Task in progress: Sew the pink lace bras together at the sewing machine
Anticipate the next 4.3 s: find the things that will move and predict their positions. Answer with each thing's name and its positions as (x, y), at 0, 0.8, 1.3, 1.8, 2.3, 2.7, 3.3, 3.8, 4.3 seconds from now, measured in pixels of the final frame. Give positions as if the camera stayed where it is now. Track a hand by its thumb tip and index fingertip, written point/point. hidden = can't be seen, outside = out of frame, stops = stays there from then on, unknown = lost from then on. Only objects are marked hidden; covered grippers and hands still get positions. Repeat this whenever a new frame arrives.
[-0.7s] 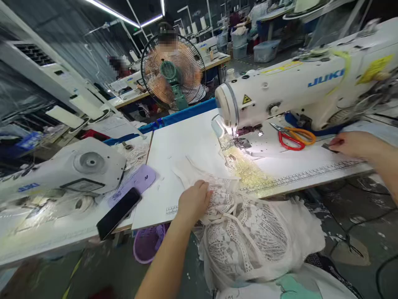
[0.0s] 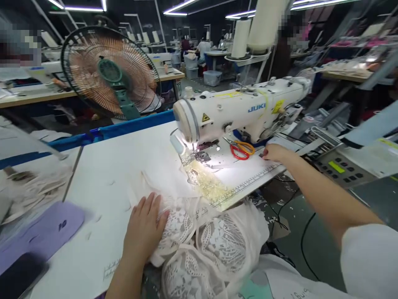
pale pink lace bra: (199, 241) (204, 248) (203, 263) (201, 254) (194, 248) (189, 246) stops
small flat metal blade: (262, 156) (255, 186) (178, 206) (177, 205) (140, 196) (140, 199) (138, 201) (147, 198) (136, 201)
left hand: (162, 212)/(158, 198) (166, 210)/(156, 200) (170, 230)/(160, 219) (160, 221)/(152, 206) (161, 223)/(150, 206) (158, 221)/(142, 205) stops
right hand: (256, 150)/(259, 148) (254, 192)/(265, 195) (173, 210)/(184, 214) (176, 211)/(190, 209) (141, 198)/(139, 201) (140, 199)/(139, 201) (139, 202)/(143, 206) (153, 198)/(155, 202) (139, 203)/(143, 205)

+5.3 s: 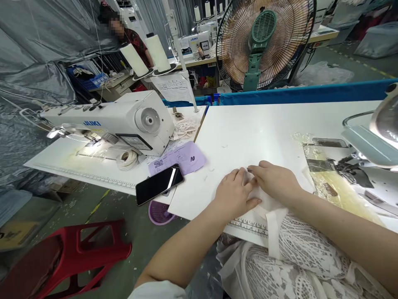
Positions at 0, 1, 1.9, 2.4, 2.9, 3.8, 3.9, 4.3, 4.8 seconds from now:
pale pink lace bra: (302, 264) (303, 267) (304, 267) (308, 275) (309, 278) (309, 272) stops
small flat metal blade: (249, 170) (251, 171) (260, 177) (280, 196) (263, 186) (264, 188) (270, 190) (259, 185) (267, 189)
left hand: (261, 201)/(254, 180) (261, 201)/(255, 180) (260, 201)/(256, 179) (260, 195)/(252, 182) (264, 214)/(271, 195) (256, 211)/(270, 198) (257, 211)/(271, 197) (262, 212)/(268, 201) (259, 212)/(271, 198)
right hand: (257, 175)/(250, 174) (258, 176)/(251, 174) (270, 181)/(262, 181) (285, 199)/(281, 205) (269, 186)/(268, 192) (279, 196)/(274, 199) (285, 198)/(281, 202) (271, 192)/(268, 196) (283, 200)/(277, 202)

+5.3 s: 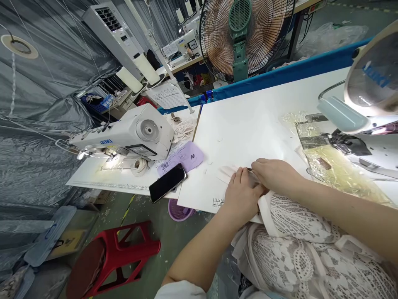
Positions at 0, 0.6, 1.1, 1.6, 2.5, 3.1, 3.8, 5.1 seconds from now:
pale pink lace bra: (300, 241) (303, 241) (303, 242) (305, 242) (305, 242) (308, 242) (299, 253) (299, 250)
small flat metal blade: (251, 169) (265, 170) (260, 172) (271, 175) (269, 173) (281, 174) hidden (248, 172)
left hand: (258, 195)/(264, 185) (257, 197)/(266, 180) (258, 196)/(268, 179) (258, 197)/(267, 180) (257, 197)/(267, 179) (257, 197)/(266, 179) (261, 199)/(257, 183) (264, 204)/(259, 185)
right hand: (263, 174)/(259, 177) (276, 173)/(275, 179) (270, 176)/(262, 176) (286, 179)/(278, 182) (280, 174)/(275, 178) (290, 173)/(286, 179) (274, 218)/(268, 216) (254, 174)/(257, 180)

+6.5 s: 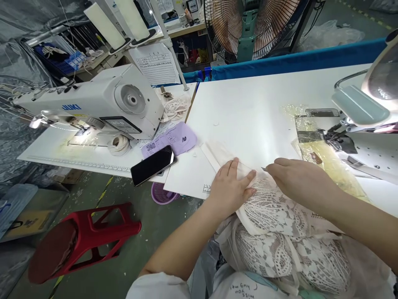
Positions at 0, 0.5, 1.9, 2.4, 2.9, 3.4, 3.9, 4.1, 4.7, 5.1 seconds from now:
pale pink lace bra: (285, 237) (286, 237) (290, 234) (290, 233) (289, 232) (288, 231) (289, 231) (290, 231) (293, 229) (294, 231)
small flat metal blade: (264, 169) (260, 170) (252, 167) (251, 165) (259, 168) (260, 170) (264, 170) (260, 170) (264, 171) (284, 169)
left hand: (254, 191)/(253, 171) (254, 190)/(253, 171) (246, 186)/(260, 173) (246, 186)/(260, 173) (247, 187)/(260, 174) (247, 186)/(261, 174) (247, 186)/(260, 174) (247, 186)/(261, 173) (247, 185)/(261, 172) (245, 185)/(256, 172)
right hand: (280, 175)/(274, 181) (271, 174)/(270, 182) (271, 175)/(259, 176) (267, 172)/(255, 171) (282, 176)/(268, 176) (281, 178)/(265, 176) (280, 175)/(266, 173) (277, 174)/(265, 174) (282, 175)/(269, 177) (288, 171)/(287, 179)

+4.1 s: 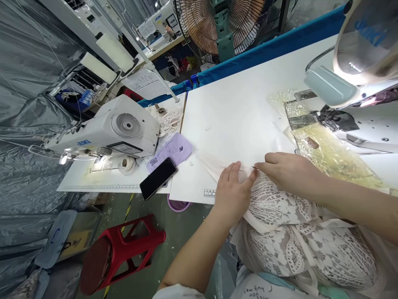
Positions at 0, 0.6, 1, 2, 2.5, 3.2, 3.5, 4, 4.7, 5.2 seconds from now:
small flat metal blade: (255, 167) (259, 167) (275, 163) (252, 171) (271, 174) (262, 174) (282, 179) (280, 175) (287, 182) (282, 180)
left hand: (245, 185)/(256, 170) (244, 184)/(256, 169) (242, 184)/(252, 170) (265, 199)/(263, 182) (264, 198)/(264, 180) (272, 205)/(272, 181) (272, 205)/(272, 182) (281, 206)/(276, 184) (286, 212)/(282, 186) (293, 219)/(290, 189)
right hand: (272, 169)/(261, 170) (277, 168)/(265, 172) (279, 165)/(281, 172) (265, 176)/(258, 177) (282, 179)/(278, 181) (277, 179)/(269, 180) (303, 183)/(290, 187) (289, 179)/(283, 179) (310, 188)/(298, 192) (297, 183)/(286, 184)

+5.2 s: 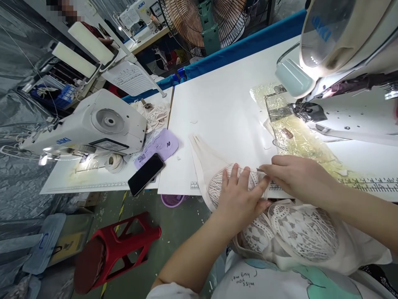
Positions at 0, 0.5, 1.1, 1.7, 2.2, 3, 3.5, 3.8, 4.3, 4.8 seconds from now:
small flat metal blade: (259, 169) (274, 173) (266, 170) (281, 167) hidden hidden hidden (244, 162) (240, 166) (241, 167)
left hand: (269, 204)/(267, 177) (268, 202)/(268, 177) (267, 201)/(268, 176) (267, 203)/(268, 178) (268, 205)/(265, 184) (234, 184)/(236, 174) (240, 184)/(236, 170) (241, 184)/(240, 171) stops
right hand: (271, 171)/(264, 173) (293, 177)/(282, 180) (279, 172)/(271, 175) (293, 172)/(279, 170) (280, 173)/(278, 181) (249, 168)/(251, 174) (246, 163)/(250, 168) (248, 162)/(239, 156) (246, 166)/(245, 170) (255, 168)/(250, 175)

